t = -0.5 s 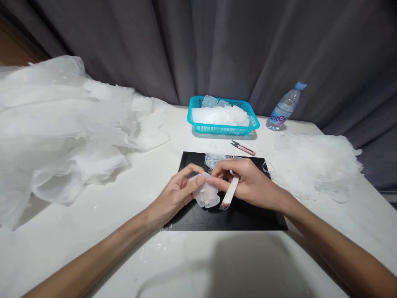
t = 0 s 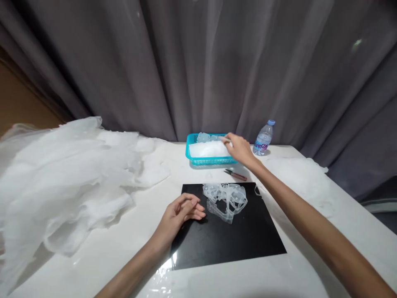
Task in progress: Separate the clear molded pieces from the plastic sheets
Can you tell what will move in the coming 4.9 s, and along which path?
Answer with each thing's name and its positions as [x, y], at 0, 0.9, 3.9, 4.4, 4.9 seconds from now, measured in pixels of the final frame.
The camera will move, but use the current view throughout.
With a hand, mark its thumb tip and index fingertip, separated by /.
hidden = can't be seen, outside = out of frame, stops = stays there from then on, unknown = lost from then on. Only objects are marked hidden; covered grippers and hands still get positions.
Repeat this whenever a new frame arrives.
white-handled craft knife: [226, 140] [327, 164] [278, 199] [265, 211] [262, 214]
clear plastic sheet skeleton: [225, 200] [325, 164] hidden hidden hidden
clear molded plastic sheet: hidden hidden hidden [107, 163] [58, 76]
clear molded plastic sheet: hidden hidden hidden [114, 174] [83, 121]
left hand: [200, 198]/[199, 202] [181, 188]/[179, 190] unknown
right hand: [222, 144]/[222, 145] [309, 163]/[318, 167] [269, 182]/[268, 184] [258, 193]/[255, 194] [254, 195]/[251, 197]

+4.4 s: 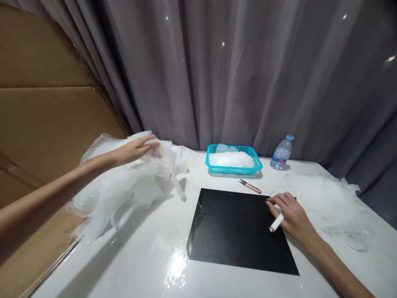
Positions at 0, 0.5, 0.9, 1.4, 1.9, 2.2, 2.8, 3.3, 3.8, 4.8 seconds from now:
white-handled craft knife: [277, 223] [273, 225] [260, 237] [252, 238] [278, 218] [237, 237] [253, 252] [242, 247] [253, 271] [262, 284]
clear molded plastic sheet: [152, 161] [135, 105] [226, 215] [231, 226] [235, 230] [233, 232] [232, 228] [233, 227] [234, 225] [235, 222]
clear molded plastic sheet: [155, 170] [142, 132] [193, 202] [197, 221] [203, 223] [203, 223] stops
left hand: [159, 134]/[153, 136] [117, 69]/[125, 80] [229, 207]/[224, 201] [226, 224]/[224, 218] [229, 218]/[229, 220] [232, 219]/[229, 224] [230, 219]/[226, 224] [232, 227]/[231, 230] [224, 218]/[224, 225] [222, 232]/[219, 235]
right hand: [270, 203]/[267, 204] [266, 205]/[263, 206] [243, 224]/[243, 199] [251, 216]/[237, 208] [255, 214]/[241, 207] [230, 224]/[229, 221] [241, 227]/[240, 230] [234, 234]/[235, 233] [241, 239]/[237, 241] [247, 247]/[251, 258]

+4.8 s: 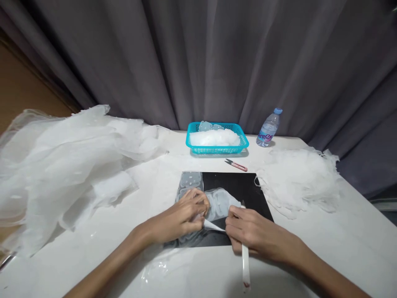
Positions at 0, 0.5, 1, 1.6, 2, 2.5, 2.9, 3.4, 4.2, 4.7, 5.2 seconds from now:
white-handled craft knife: [246, 263] [253, 228] [243, 239] [249, 205] [259, 190] [247, 190] [247, 187] [229, 215] [231, 209] [239, 203] hidden
clear molded plastic sheet: [218, 206] [220, 206] [213, 207] [220, 208] [236, 196] [233, 194] [233, 192] [227, 189] [224, 188] [227, 198] [246, 201]
clear molded plastic sheet: [180, 211] [178, 211] [170, 213] [163, 214] [116, 185] [116, 169] [111, 168] [110, 175] hidden hidden hidden
left hand: [204, 219]/[200, 223] [201, 211]/[202, 212] unknown
right hand: [231, 229]/[235, 239] [240, 205]/[247, 214] [229, 222]/[238, 225] [240, 199]/[241, 199] [259, 188]/[250, 185] [245, 196]/[248, 185] [255, 187]/[251, 191] [230, 201]/[225, 193] [224, 202]/[231, 191] [229, 197]/[231, 187] [258, 171]/[257, 177]

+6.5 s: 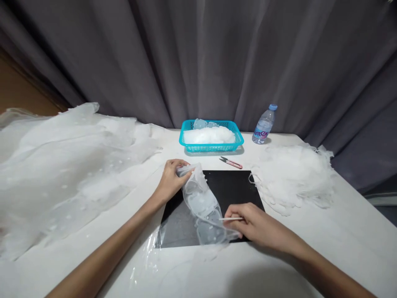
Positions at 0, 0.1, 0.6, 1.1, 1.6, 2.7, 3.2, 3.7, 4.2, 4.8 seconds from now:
white-handled craft knife: [232, 219] [230, 227] [223, 216] [236, 188] [239, 186] [236, 171] [249, 180] [242, 198] [240, 201] [246, 201]
clear molded plastic sheet: [203, 205] [202, 208] [210, 213] [218, 203] [224, 207] [209, 205] [208, 208] stops
left hand: [192, 170]/[189, 166] [195, 171]/[192, 168] [218, 190]/[214, 186] [205, 183]/[195, 186] [220, 206]/[217, 183] [201, 295]/[214, 230] [219, 197]/[219, 190] [221, 203]/[220, 186] stops
right hand: [227, 219]/[229, 230] [224, 223]/[228, 235] [211, 217]/[216, 207] [240, 184]/[234, 179] [232, 195]/[237, 188] [240, 172]/[233, 168] [244, 166]/[236, 168] [223, 196]/[223, 197] [224, 197]/[222, 199] [229, 197]/[226, 198]

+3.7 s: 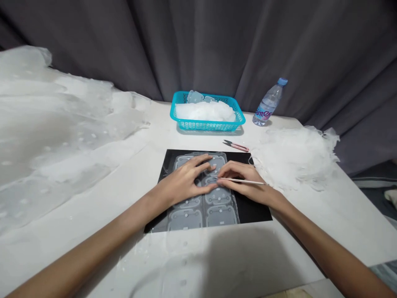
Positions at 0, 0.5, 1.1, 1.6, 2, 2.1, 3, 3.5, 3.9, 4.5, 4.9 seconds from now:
white-handled craft knife: [242, 181] [240, 184] [246, 185] [242, 187] [239, 187] [241, 186] [249, 162] [256, 196] [239, 187] [241, 184] [242, 184]
clear molded plastic pieces: [215, 165] [215, 165] [215, 165] [215, 165] [215, 165] [215, 165] [222, 152] [210, 168] stops
left hand: [217, 186]/[216, 169] [218, 188]/[216, 167] [219, 189]/[216, 167] [218, 188]/[215, 166] [218, 187]/[215, 165] [218, 187]/[215, 165] [219, 186]/[210, 150] [214, 163]/[210, 168] [215, 163]/[211, 166] [220, 175]/[215, 167] [219, 175]/[213, 166]
right hand: [221, 180]/[220, 180] [222, 181]/[219, 183] [228, 181]/[223, 182] [224, 183]/[219, 182] [222, 183]/[218, 182] [223, 182]/[219, 182] [234, 150]/[226, 150] [232, 179]/[219, 174] [227, 170]/[219, 169] [222, 175]/[221, 174] [223, 176]/[220, 173]

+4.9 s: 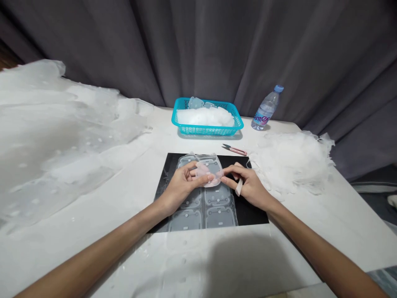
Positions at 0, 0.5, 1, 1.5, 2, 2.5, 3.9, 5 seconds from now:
white-handled craft knife: [239, 187] [236, 187] [225, 184] [247, 185] [244, 187] [230, 184] [234, 184] [239, 192]
clear molded plastic sheet: [203, 199] [203, 197] [205, 200] [209, 198] [208, 199] [208, 204] [211, 201] [212, 203]
clear molded plastic pieces: [208, 172] [207, 171] [210, 174] [211, 175] [210, 178] [210, 185] [209, 183] [213, 185]
left hand: [217, 178]/[211, 170] [216, 174]/[210, 169] [220, 177]/[215, 177] [218, 181]/[219, 174] [219, 180]/[216, 174] [223, 184]/[217, 182] [214, 173]/[209, 178] [216, 182]/[211, 180]

